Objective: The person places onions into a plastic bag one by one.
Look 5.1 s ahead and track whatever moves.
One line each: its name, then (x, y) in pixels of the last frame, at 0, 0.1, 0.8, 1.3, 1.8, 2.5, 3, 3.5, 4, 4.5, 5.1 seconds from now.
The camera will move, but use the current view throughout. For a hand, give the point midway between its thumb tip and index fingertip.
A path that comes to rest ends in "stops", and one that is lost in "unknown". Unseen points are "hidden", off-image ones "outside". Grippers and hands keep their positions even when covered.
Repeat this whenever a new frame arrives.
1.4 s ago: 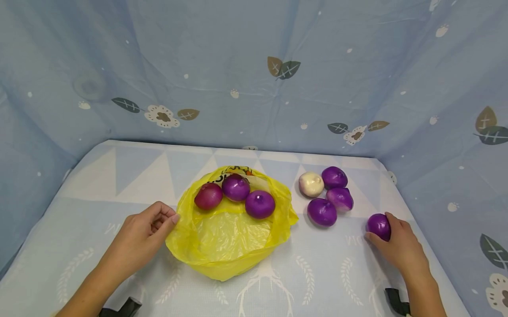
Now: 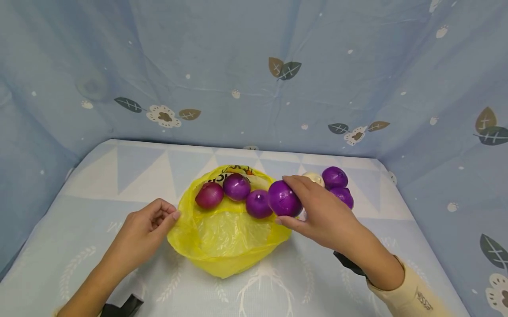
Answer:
purple onion: (284, 198) (273, 201) (222, 211) (219, 214) (216, 216) (212, 224) stops
right hand: (278, 201) (267, 203) (219, 212) (217, 215) (213, 218) (211, 225) (211, 227) (227, 215) (284, 195) (348, 179) (349, 200)

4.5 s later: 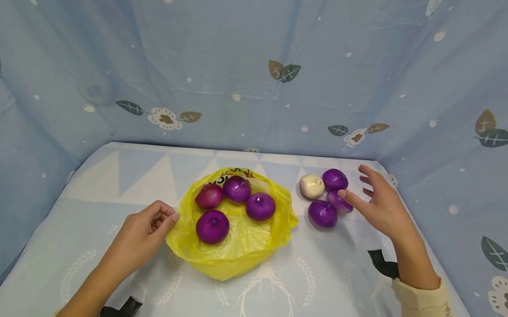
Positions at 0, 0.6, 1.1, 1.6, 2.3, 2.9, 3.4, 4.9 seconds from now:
purple onion: (340, 202) (340, 202) (341, 200) (342, 201) (343, 197) (299, 198) (251, 209) (231, 216)
right hand: (348, 181) (349, 202) (345, 202) (344, 204) (346, 198) (300, 201) (252, 210) (232, 218)

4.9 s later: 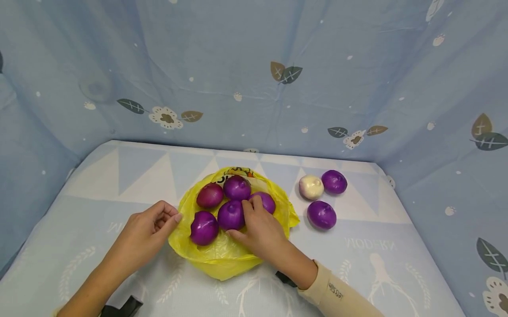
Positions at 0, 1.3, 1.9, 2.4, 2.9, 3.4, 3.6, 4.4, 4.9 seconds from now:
right hand: (233, 218) (286, 214) (328, 208) (327, 212) (323, 214) (322, 215) (322, 215) (322, 215) (312, 212)

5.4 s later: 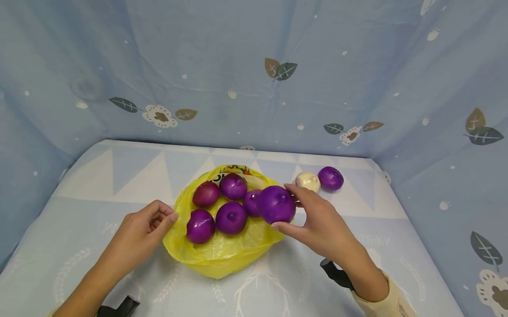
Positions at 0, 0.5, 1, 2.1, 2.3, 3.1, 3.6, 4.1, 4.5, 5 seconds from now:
purple onion: (276, 205) (257, 212) (254, 225) (257, 235) stops
right hand: (276, 206) (256, 213) (254, 226) (258, 237) (258, 232) (299, 198) (321, 186) (311, 180) (304, 182) (304, 185)

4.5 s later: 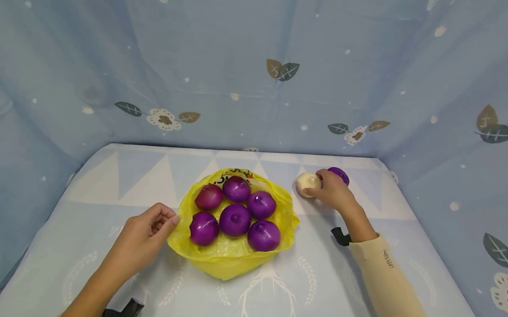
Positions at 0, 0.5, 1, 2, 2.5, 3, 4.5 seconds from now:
white onion: (307, 184) (308, 184) (309, 186) (306, 184) (290, 189) (252, 212) (227, 255)
right hand: (309, 184) (309, 186) (310, 187) (304, 187) (289, 193) (253, 214) (228, 257)

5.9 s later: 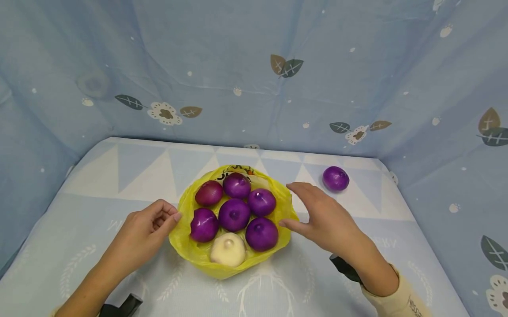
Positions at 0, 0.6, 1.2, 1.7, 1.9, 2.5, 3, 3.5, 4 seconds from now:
right hand: (283, 205) (319, 184) (329, 179) (335, 179) (337, 178) (336, 179) (336, 182) stops

